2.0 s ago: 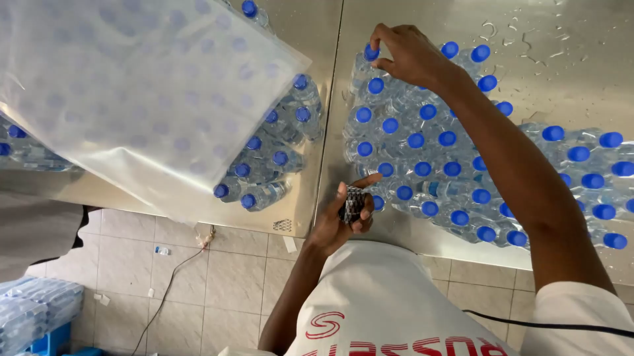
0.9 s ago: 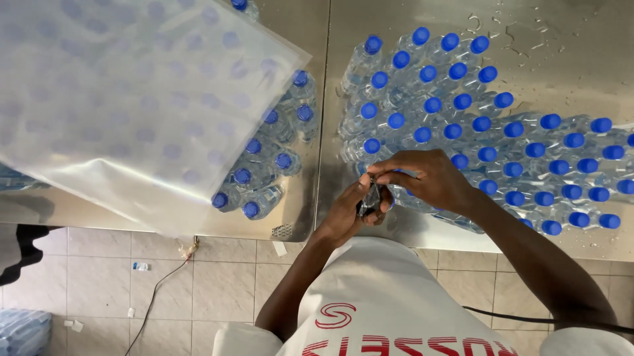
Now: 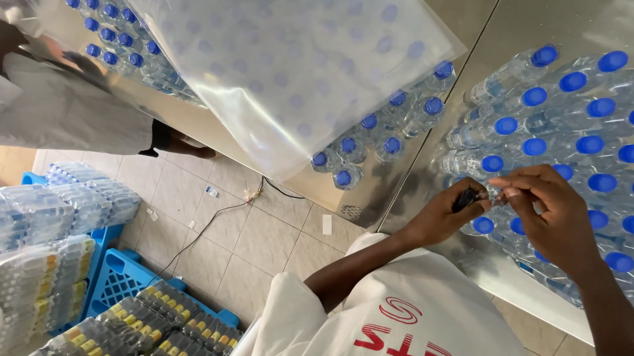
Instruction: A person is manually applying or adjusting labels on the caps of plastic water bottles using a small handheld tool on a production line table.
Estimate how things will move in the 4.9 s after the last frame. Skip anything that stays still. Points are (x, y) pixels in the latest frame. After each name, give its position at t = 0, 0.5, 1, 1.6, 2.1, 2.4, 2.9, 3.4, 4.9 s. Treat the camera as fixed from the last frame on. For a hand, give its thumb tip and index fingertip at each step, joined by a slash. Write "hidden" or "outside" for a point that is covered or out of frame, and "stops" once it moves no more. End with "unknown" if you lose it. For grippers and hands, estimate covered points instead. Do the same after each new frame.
bundle of printed cap seals: (468, 200) (471, 204) (451, 191) (447, 196) (455, 197) (453, 195) (453, 193) (464, 197) (456, 197)
clear cap seal: (493, 194) (496, 202) (525, 163) (629, 42) (609, 62) (611, 62) (612, 63) (623, 60) (623, 60)
left hand: (488, 203)/(485, 202) (493, 210)/(493, 203) (473, 193)/(473, 190) (455, 181)/(471, 177) (470, 182)/(483, 180) (465, 181)/(479, 178) (464, 178)/(479, 177) (468, 177)/(498, 172) (463, 176)/(490, 175)
right hand: (510, 190)/(494, 180) (508, 207)/(516, 177) (531, 172)/(538, 151) outside (609, 72)/(615, 66) (620, 72)/(622, 69) (621, 78)/(615, 68) (551, 150)/(560, 134) (591, 77)/(587, 64)

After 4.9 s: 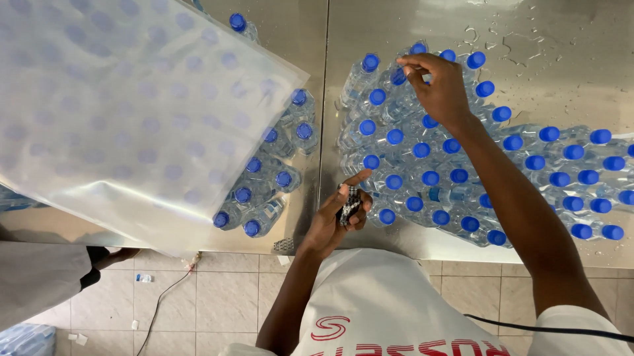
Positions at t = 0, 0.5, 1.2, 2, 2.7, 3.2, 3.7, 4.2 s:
bundle of printed cap seals: (350, 205) (355, 205) (366, 216) (353, 207) (354, 205) (352, 204) (358, 204) (366, 218)
clear cap seal: hidden hidden (367, 197) (370, 77) (377, 96) stops
left hand: (345, 186)/(370, 173) (350, 187)/(374, 175) (365, 194)/(382, 182) (349, 192)/(369, 170) (350, 190)/(370, 169) (347, 190)/(366, 171) (351, 187)/(370, 169) (364, 194)/(384, 181)
right hand: (405, 68)/(399, 58) (400, 84)/(402, 78) (370, 208)/(367, 189) (378, 78)/(374, 64) (384, 99)/(384, 95) (384, 106)/(382, 96) (378, 187)/(376, 165) (378, 199)/(370, 177)

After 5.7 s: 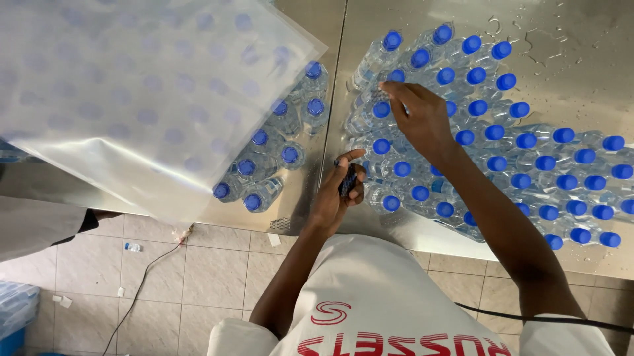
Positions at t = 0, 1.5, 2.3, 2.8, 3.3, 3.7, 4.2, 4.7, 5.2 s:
bundle of printed cap seals: (348, 181) (346, 179) (344, 179) (343, 179) (339, 188) (335, 208) (338, 214) (364, 202) (378, 215)
clear cap seal: (380, 94) (381, 108) stops
left hand: (342, 162)/(361, 152) (340, 159)/(359, 152) (338, 160)/(357, 152) (338, 161)/(356, 153) (333, 169)/(352, 159) (326, 192)/(345, 179) (332, 200)/(348, 183) (361, 190)/(374, 161) (381, 195)/(398, 178)
right hand: (393, 93)/(382, 84) (383, 114)/(383, 112) (380, 120)/(385, 115) (381, 120)/(374, 101) (377, 122)/(375, 101) (378, 126)/(375, 100) (389, 116)/(377, 96) (372, 216)/(368, 186) (395, 200)/(390, 178)

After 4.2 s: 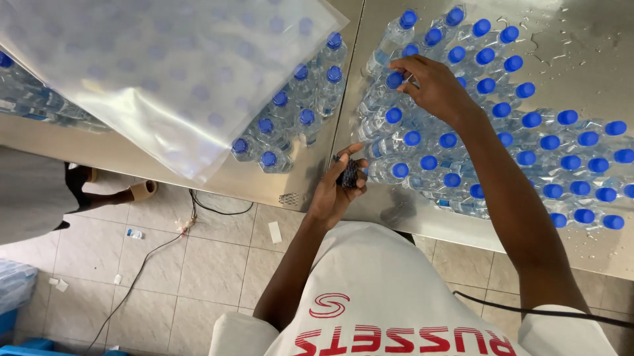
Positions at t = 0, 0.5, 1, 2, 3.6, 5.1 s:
bundle of printed cap seals: (349, 173) (375, 161) (387, 177) (344, 153) (351, 136) (384, 159)
clear cap seal: hidden hidden (393, 155) (480, 43) hidden hidden
left hand: (344, 156)/(360, 146) (373, 146)/(386, 126) (391, 155)/(407, 145) (344, 135)/(358, 125) (349, 118)/(361, 118) (380, 133)/(410, 149)
right hand: (401, 88)/(391, 68) (382, 172)/(380, 143) (404, 162)/(400, 141) (494, 39)/(490, 28) (543, 51)/(555, 30) (625, 44)/(633, 25)

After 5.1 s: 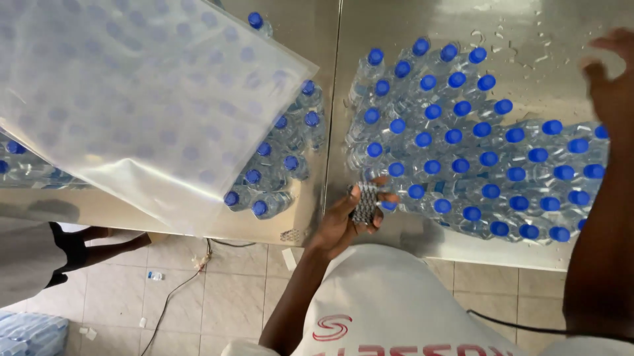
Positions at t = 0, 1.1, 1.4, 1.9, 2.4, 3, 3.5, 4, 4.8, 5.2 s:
bundle of printed cap seals: (365, 204) (375, 203) (364, 193) (356, 189) (365, 188) (368, 186) (364, 194) (353, 192) (356, 193) (360, 192)
clear cap seal: hidden (382, 186) (395, 134) (423, 69) (427, 81) stops
clear cap seal: hidden hidden hidden hidden hidden hidden (406, 135) (394, 117) (397, 125) (394, 124)
left hand: (356, 180)/(389, 191) (371, 186)/(399, 203) (362, 175)/(383, 191) (353, 175)/(377, 172) (361, 170)/(384, 189) (367, 165)/(391, 185) (366, 179)/(387, 177) (348, 180)/(371, 172) (350, 174)/(378, 182) (358, 176)/(379, 173)
right hand: (590, 62)/(593, 45) (395, 183)/(389, 179) (408, 144)/(400, 123) (428, 71)/(425, 58) (428, 84)/(432, 72) (420, 102)/(423, 86) (411, 142)/(413, 126) (402, 115)/(394, 109) (405, 131)/(402, 128) (400, 138)/(401, 124)

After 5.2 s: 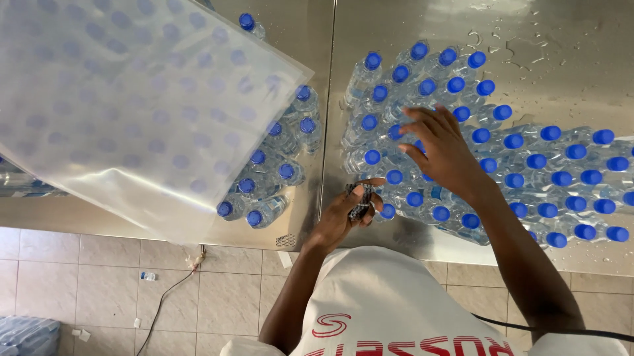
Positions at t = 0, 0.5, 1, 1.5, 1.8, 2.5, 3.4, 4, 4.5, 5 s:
bundle of printed cap seals: (361, 202) (370, 213) (348, 200) (346, 201) (346, 202) (367, 221) (348, 216) (351, 211) (356, 210) (381, 232)
clear cap seal: hidden (373, 189) (370, 149) (373, 155) stops
clear cap seal: hidden hidden hidden hidden hidden (366, 202) (397, 167) (395, 174) stops
left hand: (359, 186)/(380, 181) (371, 196)/(393, 201) (343, 183)/(366, 177) (340, 186)/(362, 178) (340, 186)/(362, 177) (372, 200)/(389, 218) (344, 194)/(372, 202) (347, 194)/(368, 190) (355, 194)/(373, 188) (384, 212)/(406, 219)
right hand: (401, 146)/(402, 131) (382, 202)/(376, 179) (376, 150)/(369, 139) (376, 158)/(373, 154) (376, 164)/(379, 161) (372, 215)/(365, 193) (406, 164)/(397, 153) (403, 179)/(395, 173) (397, 183)/(394, 175) (386, 224)/(391, 209)

